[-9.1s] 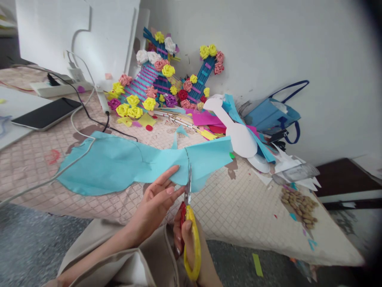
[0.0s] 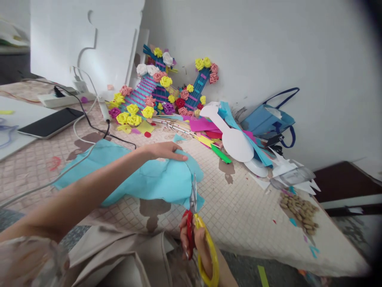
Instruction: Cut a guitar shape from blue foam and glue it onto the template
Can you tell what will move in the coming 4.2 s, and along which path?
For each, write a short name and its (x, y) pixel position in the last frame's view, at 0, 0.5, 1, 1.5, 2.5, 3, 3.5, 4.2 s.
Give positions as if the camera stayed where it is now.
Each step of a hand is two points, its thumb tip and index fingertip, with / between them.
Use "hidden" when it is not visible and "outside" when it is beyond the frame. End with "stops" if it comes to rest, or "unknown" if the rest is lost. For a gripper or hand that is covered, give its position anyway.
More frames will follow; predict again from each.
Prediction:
light blue foam sheet: (137, 175) (136, 179) (134, 184) stops
left hand: (188, 160)/(182, 163) (179, 163)/(184, 161) (173, 167)/(181, 163) (169, 166)/(182, 162) (168, 165)/(185, 158) (168, 165)/(185, 159) (169, 164)/(182, 161) (160, 166)/(181, 157)
right hand: (201, 228)/(180, 227) (203, 237)/(186, 232) unknown

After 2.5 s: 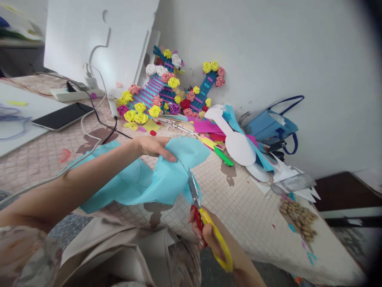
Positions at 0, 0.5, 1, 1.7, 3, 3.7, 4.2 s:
left hand: (175, 163)/(191, 158) (175, 163)/(191, 158) (176, 162)/(188, 160) (167, 164)/(187, 157) (170, 168)/(186, 165) stops
right hand: (205, 223)/(191, 224) (204, 226)/(194, 224) (200, 227)/(196, 225) (201, 227)/(198, 229) unknown

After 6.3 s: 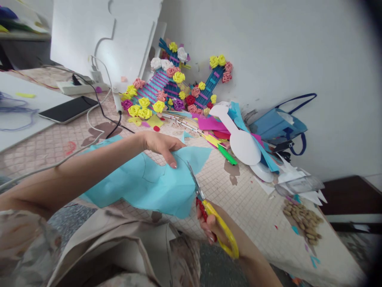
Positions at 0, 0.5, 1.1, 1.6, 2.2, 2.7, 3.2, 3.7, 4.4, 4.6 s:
scissors with yellow and red handles: (207, 209) (208, 209) (212, 212) (222, 171) (236, 163) (244, 176) (240, 179) (240, 184) (230, 190) (225, 190)
light blue foam sheet: (146, 180) (146, 181) (146, 180) (146, 180) (158, 172) (168, 168) (179, 159) (177, 160) (174, 168) (168, 169)
left hand: (177, 171)/(194, 171) (176, 173)/(191, 171) (174, 176)/(192, 172) (180, 178)/(192, 176) (153, 162)/(158, 155) (152, 141)/(155, 144) (173, 133)/(180, 133) (185, 181)/(187, 174) (170, 183)/(172, 171) (165, 184)/(169, 171)
right hand: (208, 216)/(198, 219) (203, 216)/(204, 221) (210, 227)/(212, 224) (211, 176)/(214, 169) (224, 169)/(229, 163) (230, 181)/(235, 177) (227, 185)/(232, 181) (227, 187)/(232, 185) (218, 195)/(222, 193) (214, 195)/(218, 193)

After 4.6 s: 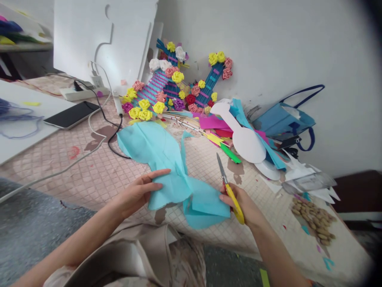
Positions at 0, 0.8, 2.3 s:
scissors with yellow and red handles: (229, 190) (186, 166) (198, 179)
light blue foam sheet: (169, 170) (159, 169) (160, 168)
right hand: (217, 196)/(222, 193) (177, 173)/(185, 166) (192, 191)/(197, 184)

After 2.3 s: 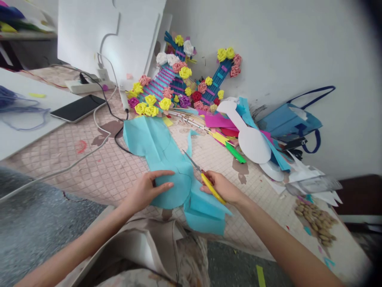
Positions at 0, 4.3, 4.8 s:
scissors with yellow and red handles: (205, 178) hidden (197, 214)
left hand: (173, 184)/(174, 176) (164, 186)/(161, 168) (164, 190)/(159, 169)

